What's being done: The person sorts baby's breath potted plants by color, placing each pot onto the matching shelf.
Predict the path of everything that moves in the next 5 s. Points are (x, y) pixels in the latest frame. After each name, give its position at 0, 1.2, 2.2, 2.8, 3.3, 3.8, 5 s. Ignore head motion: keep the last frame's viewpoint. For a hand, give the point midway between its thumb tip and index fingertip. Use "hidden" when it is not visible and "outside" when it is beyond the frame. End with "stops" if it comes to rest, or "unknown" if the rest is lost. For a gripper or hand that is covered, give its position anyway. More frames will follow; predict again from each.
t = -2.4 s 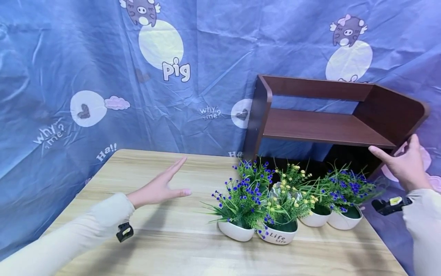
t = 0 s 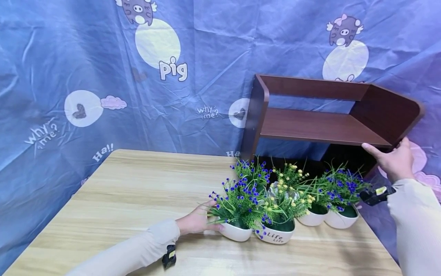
purple baby's breath in white pot: (236, 212) (230, 219) (240, 186) (282, 138) (310, 111) (314, 103) (297, 102)
left hand: (224, 215) (219, 226) (230, 197) (268, 150) (297, 125) (306, 114) (292, 115)

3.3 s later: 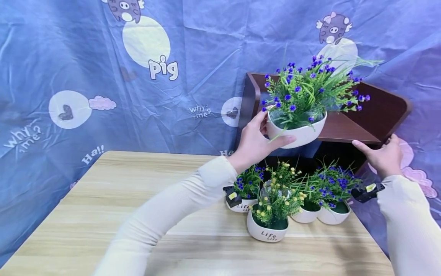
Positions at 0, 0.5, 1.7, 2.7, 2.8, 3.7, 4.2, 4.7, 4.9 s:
purple baby's breath in white pot: (300, 109) (304, 100) (288, 100) (288, 102) (289, 101) (286, 99) (275, 95) stops
left hand: (288, 123) (297, 111) (284, 113) (282, 121) (283, 121) (289, 117) (288, 117) (293, 125) (293, 125)

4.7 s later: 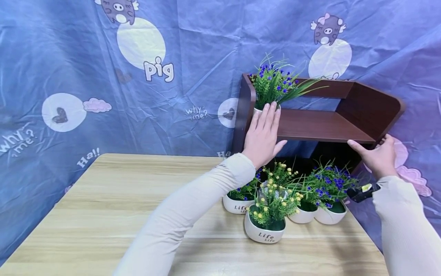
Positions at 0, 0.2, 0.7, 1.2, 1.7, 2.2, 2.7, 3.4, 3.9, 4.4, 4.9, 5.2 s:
purple baby's breath in white 'Life' pot: (242, 196) (242, 196) (242, 196) (242, 196) (242, 196) (242, 196) (242, 196) (242, 196) (235, 188) stops

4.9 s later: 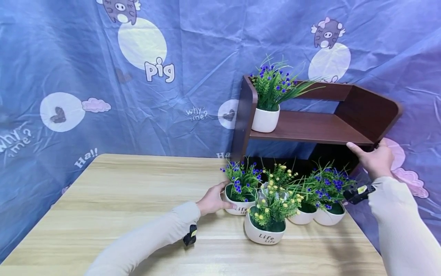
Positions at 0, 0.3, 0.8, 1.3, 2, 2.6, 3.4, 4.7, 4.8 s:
purple baby's breath in white 'Life' pot: (241, 189) (241, 190) (237, 188) (228, 174) (233, 154) (270, 141) (302, 115) (311, 110) (310, 109)
left hand: (237, 195) (238, 196) (233, 195) (224, 181) (230, 163) (264, 149) (295, 126) (307, 127) (308, 127)

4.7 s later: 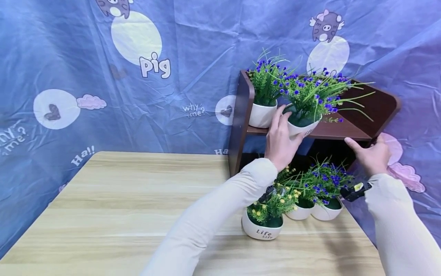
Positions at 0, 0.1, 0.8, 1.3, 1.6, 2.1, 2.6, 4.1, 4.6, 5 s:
purple baby's breath in white 'Life' pot: (308, 105) (307, 104) (306, 103) (305, 104) (309, 103) (323, 101) (303, 98) (297, 96) stops
left hand: (305, 122) (305, 123) (309, 122) (298, 119) (311, 123) (325, 124) (315, 117) (309, 134) (306, 139) (306, 140)

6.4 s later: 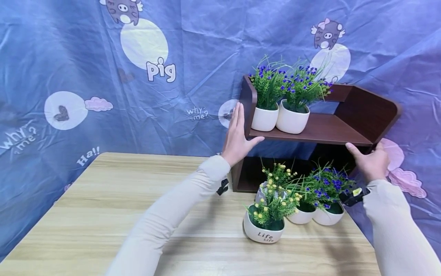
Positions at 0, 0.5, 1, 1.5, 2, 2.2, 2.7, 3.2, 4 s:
right hand: (369, 142) (367, 146) (364, 151) (362, 154) (355, 169) (350, 179) (360, 204) (357, 212) (342, 209)

